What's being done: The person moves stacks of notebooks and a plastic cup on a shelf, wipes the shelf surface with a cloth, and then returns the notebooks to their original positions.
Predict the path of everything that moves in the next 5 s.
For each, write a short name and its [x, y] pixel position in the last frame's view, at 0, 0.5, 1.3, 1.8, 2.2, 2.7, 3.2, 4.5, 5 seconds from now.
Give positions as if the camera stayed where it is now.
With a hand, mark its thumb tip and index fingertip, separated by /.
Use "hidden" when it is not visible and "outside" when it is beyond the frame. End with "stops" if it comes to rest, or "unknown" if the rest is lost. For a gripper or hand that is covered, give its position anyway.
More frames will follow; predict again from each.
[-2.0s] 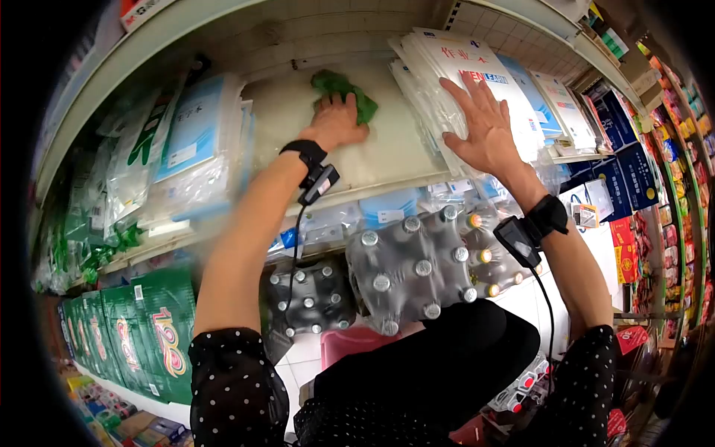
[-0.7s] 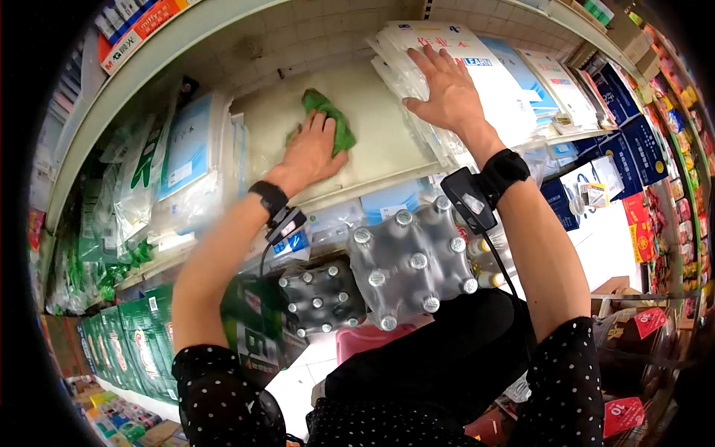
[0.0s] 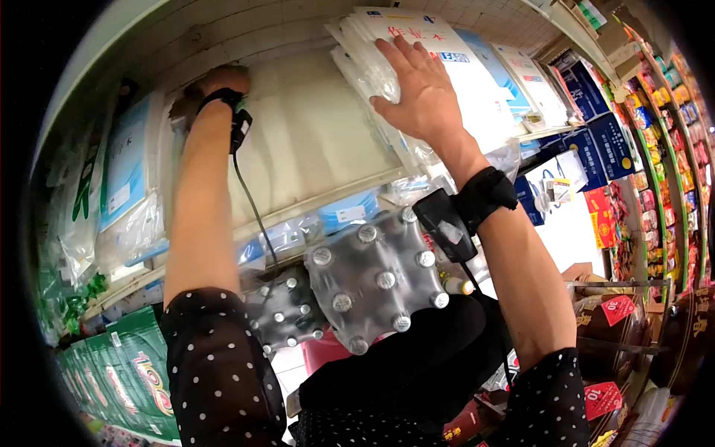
green cleaning cloth: [201, 89] [248, 140] [252, 72] [262, 159] [255, 216] [258, 180] [307, 150] [281, 189] [296, 98]
left hand: [242, 72]/[235, 75] [261, 124]/[246, 117] [268, 80]/[251, 68] [270, 156]/[260, 142] [260, 190]/[260, 190] [221, 152]/[256, 143] [317, 171]/[317, 139] [256, 205]/[280, 193] [299, 107]/[298, 86]

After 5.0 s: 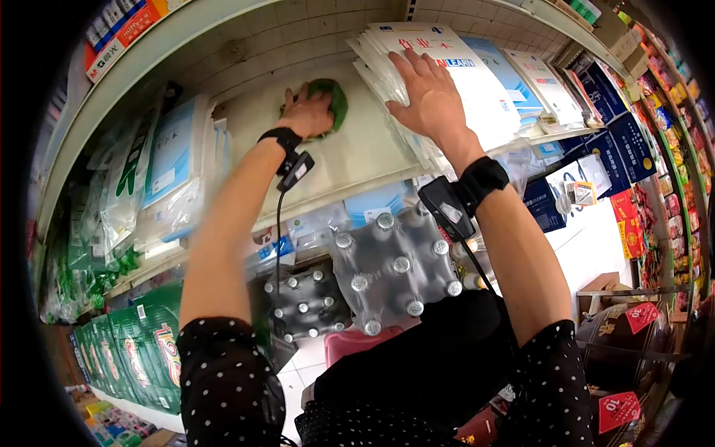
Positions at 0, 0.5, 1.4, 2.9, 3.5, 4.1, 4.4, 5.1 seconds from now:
green cleaning cloth: [324, 105] [268, 82] [328, 80] [231, 115] [279, 190] [273, 210] [267, 185] [278, 147]
left hand: [327, 113]/[326, 94] [284, 86]/[274, 84] [337, 91]/[332, 79] [263, 117]/[258, 117] [284, 187]/[268, 190] [280, 178]/[277, 191] [262, 170]/[261, 160] [293, 163]/[284, 137]

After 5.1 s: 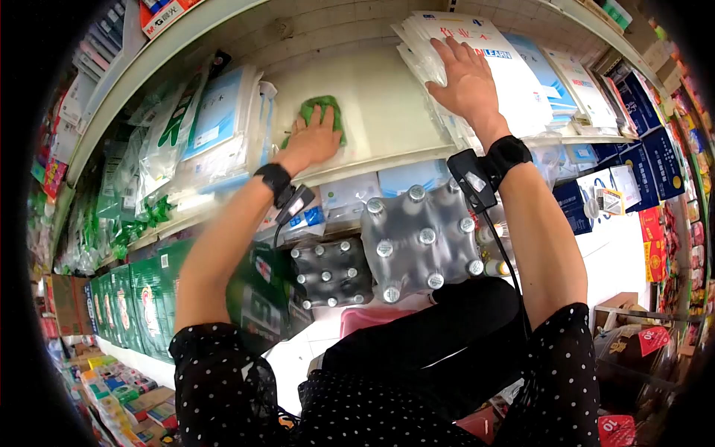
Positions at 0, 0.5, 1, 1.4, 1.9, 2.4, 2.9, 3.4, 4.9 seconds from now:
green cleaning cloth: [321, 118] [292, 71] [315, 72] [349, 109] [331, 51] [293, 65] [353, 51] [389, 75] [308, 93]
left hand: [334, 134]/[327, 109] [315, 80]/[304, 71] [315, 90]/[325, 69] [335, 124]/[360, 104] [344, 65]/[339, 55] [316, 71]/[307, 73] [356, 64]/[359, 47] [375, 91]/[399, 79] [317, 113]/[313, 95]

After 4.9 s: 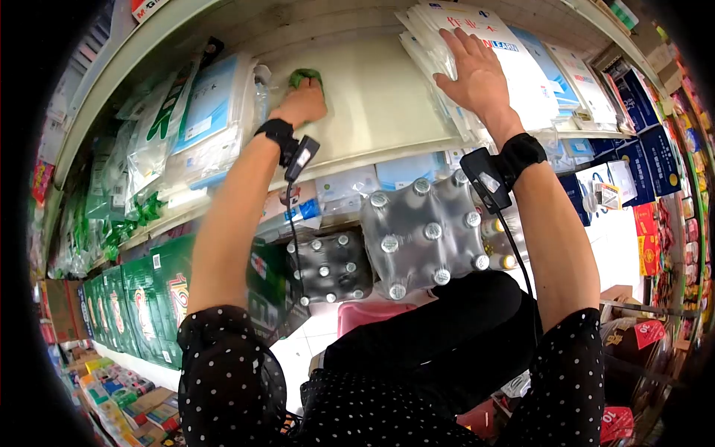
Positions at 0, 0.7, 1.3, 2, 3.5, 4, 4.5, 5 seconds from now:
green cleaning cloth: [305, 82] [306, 48] [363, 115] [371, 51] [397, 68] [373, 35] [272, 61] [299, 108]
left hand: [314, 102]/[311, 83] [323, 57]/[315, 46] [346, 128]/[375, 117] [369, 66]/[382, 52] [385, 83]/[405, 68] [379, 45]/[377, 38] [301, 66]/[293, 71] [317, 121]/[308, 120]

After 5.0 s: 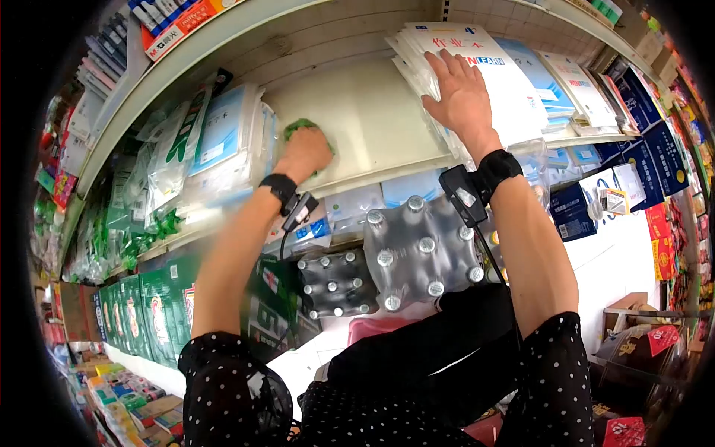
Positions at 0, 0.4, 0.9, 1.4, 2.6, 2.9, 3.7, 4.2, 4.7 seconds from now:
green cleaning cloth: [303, 134] [294, 115] [276, 94] [273, 90] [321, 190] [331, 196] [335, 215] [297, 257] [308, 238]
left hand: [320, 145]/[312, 144] [318, 129]/[308, 118] [310, 91]/[300, 93] [304, 90]/[295, 86] [293, 185]/[330, 147] [309, 208]/[327, 158] [333, 248]/[331, 220] [248, 187]/[278, 191] [282, 183]/[322, 193]
right hand: [432, 94]/[432, 56] [429, 95]/[430, 53] [428, 94]/[428, 53] [428, 95]/[429, 52] [423, 146]/[423, 117] [355, 234]/[361, 214] [319, 169]/[336, 184] [382, 134]/[391, 144] [345, 227]/[337, 214]

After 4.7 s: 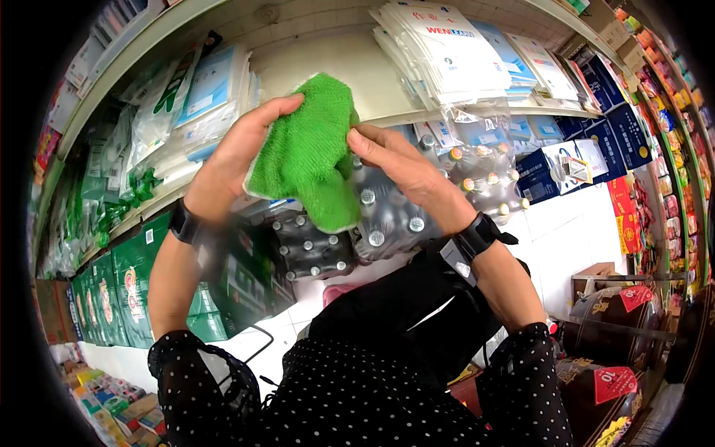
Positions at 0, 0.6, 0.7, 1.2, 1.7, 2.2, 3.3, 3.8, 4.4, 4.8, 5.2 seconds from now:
green cleaning cloth: [309, 151] [355, 179] [347, 187] [356, 176] [311, 101] [317, 90] [351, 60] [326, 100] [304, 48] [323, 61] [341, 106]
left hand: [294, 97]/[327, 109] [298, 129]/[318, 118] [310, 136]/[336, 129] [332, 147]/[355, 140] [308, 96]/[316, 89] [344, 104]/[344, 85] [356, 76]/[373, 65] [338, 115]/[349, 100] [323, 50]/[319, 41] [321, 71]/[329, 57] [323, 113]/[345, 96]
right hand: [350, 132]/[332, 139] [353, 129]/[338, 139] [341, 129]/[330, 136] [340, 107]/[331, 96] [418, 56]/[423, 42] [416, 39]/[443, 19] [412, 44]/[444, 25] stops

